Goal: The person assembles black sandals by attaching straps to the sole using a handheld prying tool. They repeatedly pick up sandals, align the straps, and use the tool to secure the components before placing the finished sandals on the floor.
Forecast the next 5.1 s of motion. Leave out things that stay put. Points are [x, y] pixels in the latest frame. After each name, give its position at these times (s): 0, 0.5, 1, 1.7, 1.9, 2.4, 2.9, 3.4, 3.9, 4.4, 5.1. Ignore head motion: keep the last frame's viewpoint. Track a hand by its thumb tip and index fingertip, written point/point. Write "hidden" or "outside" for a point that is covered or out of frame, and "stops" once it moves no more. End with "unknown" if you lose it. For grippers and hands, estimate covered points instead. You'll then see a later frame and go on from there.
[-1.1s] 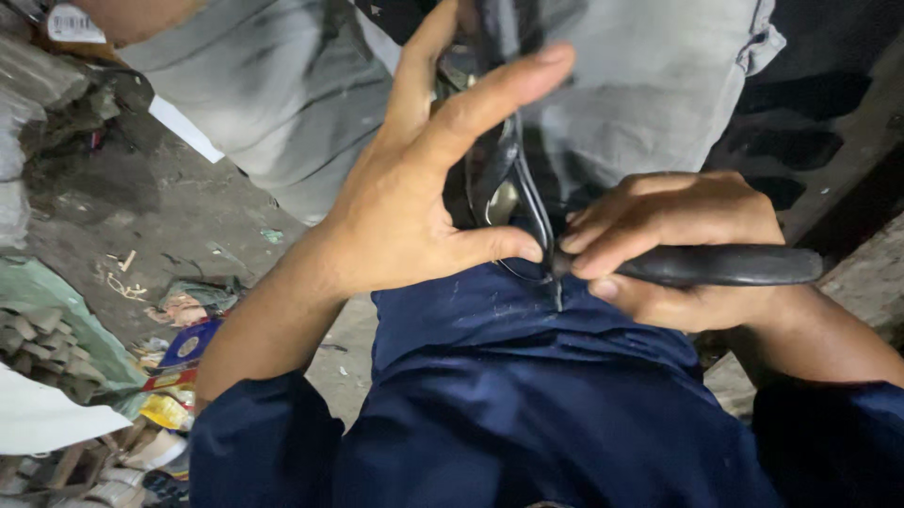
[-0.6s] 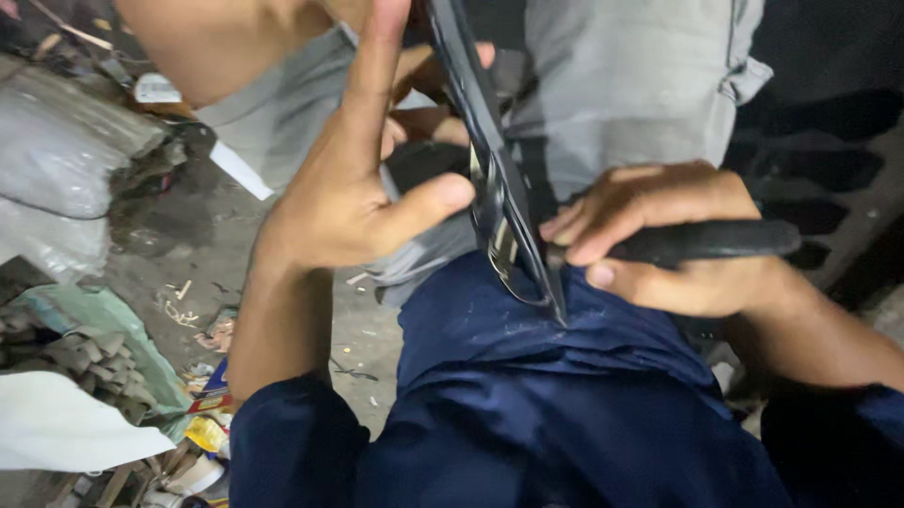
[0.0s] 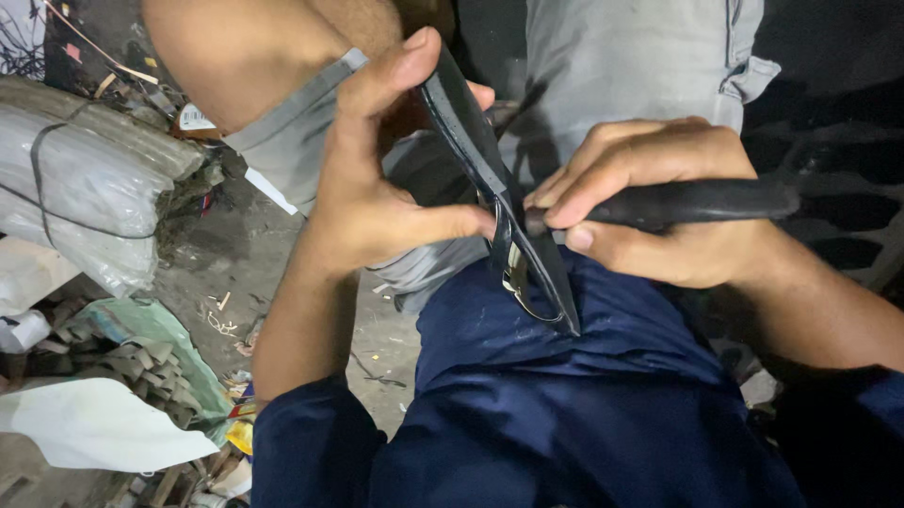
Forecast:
black strapped sandal: [497, 190] [503, 202] [501, 179] [526, 204] [527, 211] [519, 189] [567, 52] [517, 71] [537, 95] [543, 56] [534, 120]
black-handled prying tool: [661, 203] [658, 198] [680, 252] [663, 217] [664, 211] [632, 230] [598, 212] [565, 194] stops
left hand: [499, 238]/[418, 72] [493, 238]/[426, 94] [530, 277]/[393, 50] [496, 250]/[452, 115] [498, 265]/[458, 138] [488, 247]/[432, 94] [504, 247]/[497, 137] [453, 119]/[454, 81] [453, 136]/[451, 104] [475, 151]/[465, 146] [489, 194]/[478, 193]
right hand: [568, 231]/[562, 217] [556, 241]/[543, 226] [587, 286]/[581, 271] [570, 246]/[566, 230] [556, 262]/[542, 245] [626, 233]/[575, 158] [573, 209]/[552, 139] [522, 206]/[509, 164] [525, 202]/[513, 181] [523, 181]/[511, 160] [564, 174]/[561, 173]

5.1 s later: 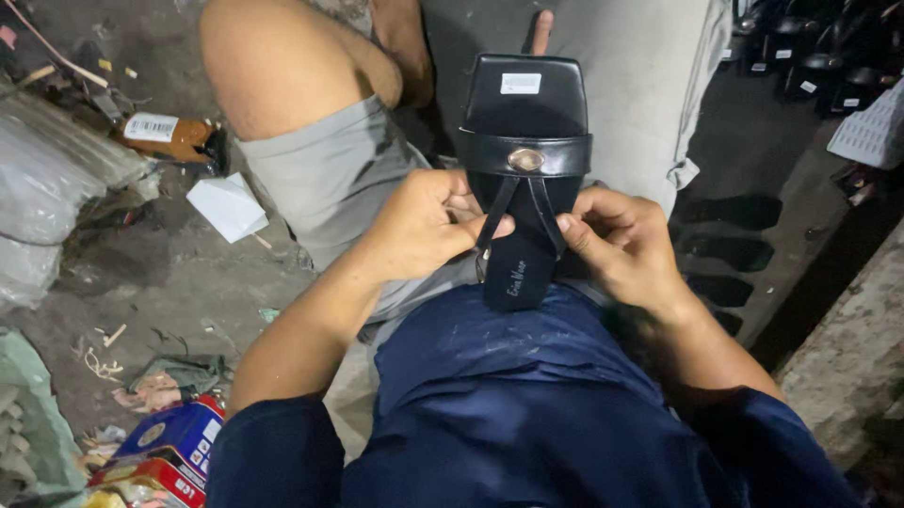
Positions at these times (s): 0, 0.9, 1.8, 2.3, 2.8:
black strapped sandal: [523, 181] [594, 86] [593, 71] [670, 73] [670, 73]
left hand: [507, 227]/[496, 225] outside outside outside outside/[364, 5]
right hand: [563, 225]/[560, 224] [596, 119]/[592, 121] [613, 19]/outside unknown

